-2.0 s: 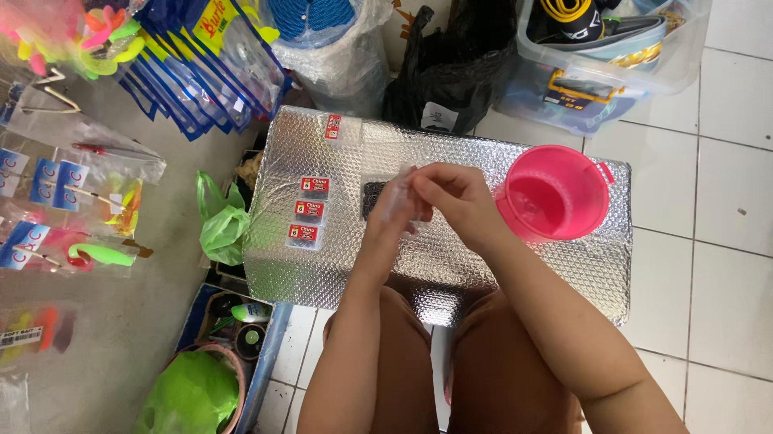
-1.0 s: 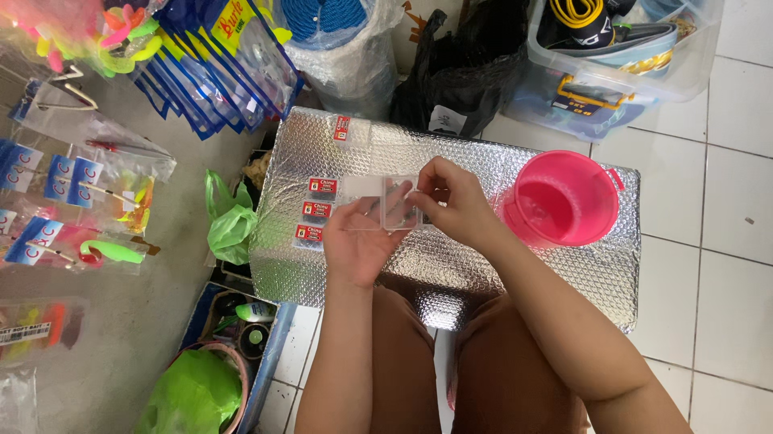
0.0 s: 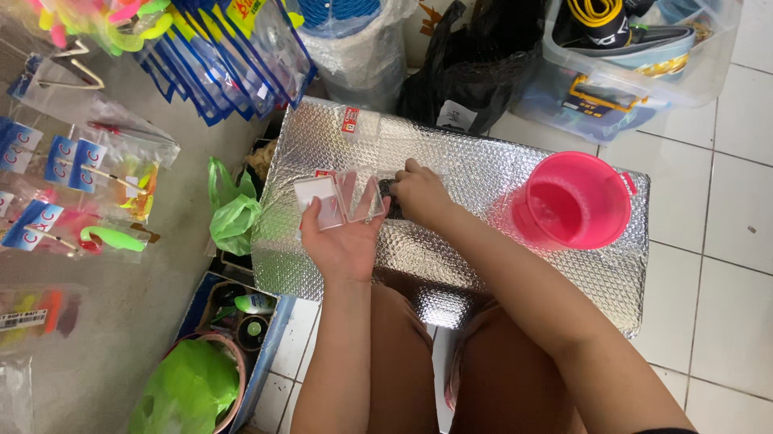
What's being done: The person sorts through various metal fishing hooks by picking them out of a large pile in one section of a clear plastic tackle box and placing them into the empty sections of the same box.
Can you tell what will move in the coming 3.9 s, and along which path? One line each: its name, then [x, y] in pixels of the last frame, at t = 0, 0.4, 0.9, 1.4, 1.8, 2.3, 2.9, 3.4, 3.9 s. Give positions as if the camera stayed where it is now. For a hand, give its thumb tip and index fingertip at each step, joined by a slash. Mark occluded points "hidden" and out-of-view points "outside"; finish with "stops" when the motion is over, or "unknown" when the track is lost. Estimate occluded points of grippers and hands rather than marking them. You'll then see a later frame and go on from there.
small clear hinged plastic case: [339, 199] [345, 198] [378, 201] [345, 203] [341, 203] [367, 201] [338, 204] [338, 204] [372, 200]
left hand: [319, 202]/[334, 178] [340, 196]/[340, 185] [360, 193]/[384, 186] [334, 199]/[345, 188] [329, 199]/[344, 185] [350, 195]/[373, 186] [324, 200]/[341, 186] [323, 200]/[340, 186] [357, 193]/[381, 186]
right hand: [400, 200]/[398, 197] [405, 188]/[404, 175] [392, 195]/[399, 189] [394, 209]/[387, 200] [401, 191]/[398, 186] [402, 193]/[397, 188] [395, 202]/[394, 188] [401, 173]/[398, 168] [388, 196]/[387, 192]

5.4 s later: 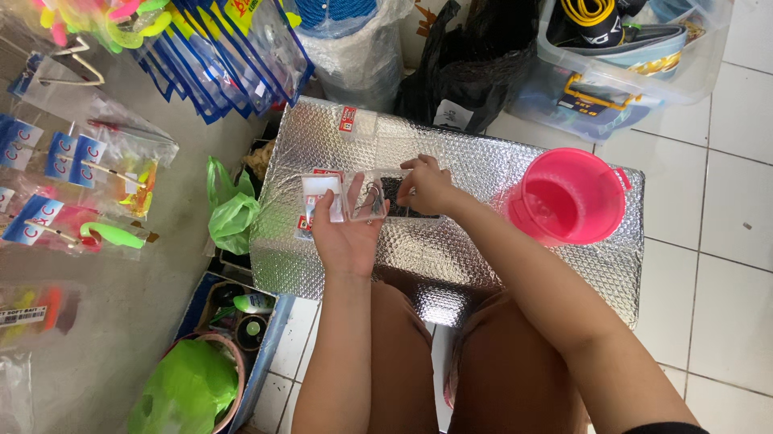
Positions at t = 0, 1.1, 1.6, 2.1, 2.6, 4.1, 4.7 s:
right hand: [399, 204]/[399, 200] [406, 192]/[401, 190] [400, 201]/[393, 193] [405, 190]/[404, 180] [397, 196]/[391, 186] [396, 202]/[392, 192] [394, 169]/[396, 158]

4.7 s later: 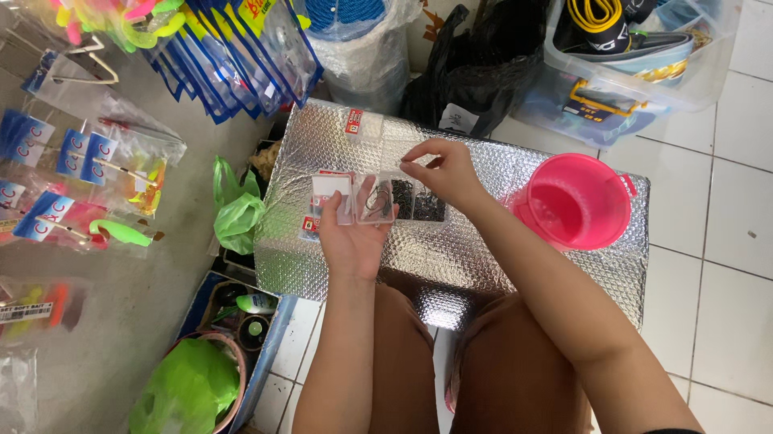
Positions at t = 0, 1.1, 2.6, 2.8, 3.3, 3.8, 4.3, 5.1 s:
left hand: [339, 194]/[355, 181] [327, 199]/[345, 182] [331, 194]/[348, 181] [331, 194]/[346, 180] [329, 196]/[344, 181] [340, 193]/[352, 184] [349, 190]/[375, 179] [331, 196]/[344, 184]
right hand: [401, 171]/[403, 160] [399, 201]/[396, 195] [402, 184]/[399, 176] [399, 189]/[395, 188] [404, 189]/[401, 187] [408, 161]/[409, 149] [409, 159]/[409, 155] [399, 183]/[397, 175]

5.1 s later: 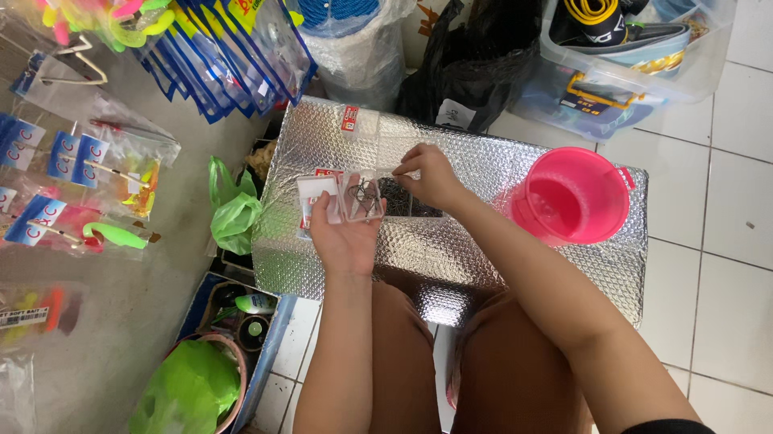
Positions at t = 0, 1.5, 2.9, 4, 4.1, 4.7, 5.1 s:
small clear hinged plastic case: [339, 199] [362, 207] [384, 204] [378, 202] [379, 202] [374, 201] [371, 200]
left hand: [328, 195]/[341, 182] [312, 202]/[361, 184] [334, 189]/[388, 184] [329, 197]/[378, 186] [331, 196]/[379, 186] [325, 197]/[370, 183] [321, 201]/[367, 181]
right hand: [397, 180]/[395, 172] [403, 202]/[397, 188] [394, 181]/[393, 174] [402, 189]/[399, 175] [398, 202]/[395, 189] [401, 201]/[393, 187] [401, 170]/[399, 167]

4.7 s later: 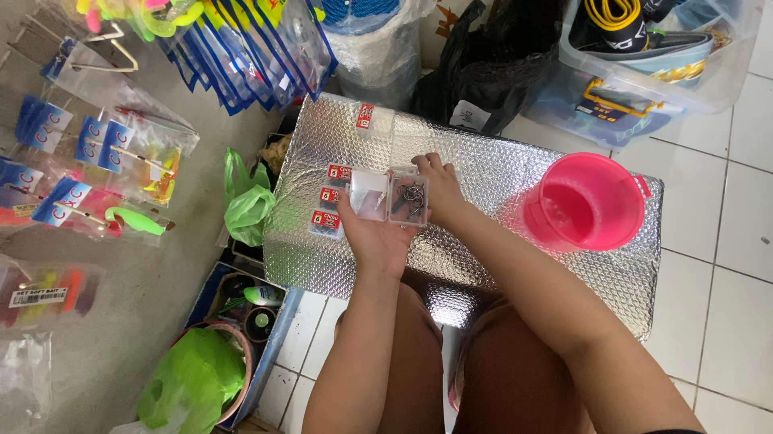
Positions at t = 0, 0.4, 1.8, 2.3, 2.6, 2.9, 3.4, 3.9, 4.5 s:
small clear hinged plastic case: [389, 198] [385, 197] [364, 198] stops
left hand: [340, 192]/[385, 180] [336, 196]/[382, 178] [315, 197]/[355, 187] [312, 201]/[355, 180] [311, 198]/[356, 179] [314, 205]/[356, 183] stops
right hand: [413, 199]/[406, 185] [416, 169]/[414, 165] [415, 189]/[417, 188] [414, 181]/[415, 181] [411, 177]/[414, 178] [407, 180]/[406, 178] [421, 178]/[413, 173] [415, 184]/[407, 179] [411, 166]/[401, 159]

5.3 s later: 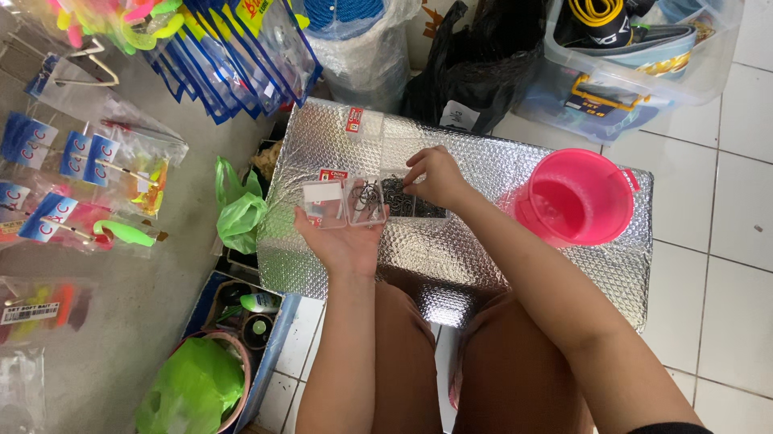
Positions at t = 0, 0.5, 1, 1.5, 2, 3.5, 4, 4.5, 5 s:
small clear hinged plastic case: [345, 204] [365, 200] [348, 203] [348, 203] [366, 200] [349, 201] [348, 202] [363, 202] [347, 203]
left hand: [298, 210]/[340, 185] [317, 195]/[361, 182] [300, 205]/[341, 189] [301, 207]/[343, 190] [316, 194]/[358, 191] [298, 201]/[340, 191] [296, 201]/[339, 191] [314, 199]/[361, 188] [298, 205]/[344, 181]
right hand: [405, 190]/[403, 182] [385, 194]/[381, 188] [402, 203]/[403, 191] [406, 184]/[403, 185] [386, 187]/[385, 188] [404, 194]/[409, 190] [398, 183]/[404, 186] [387, 179]/[386, 175] [402, 201]/[401, 199]

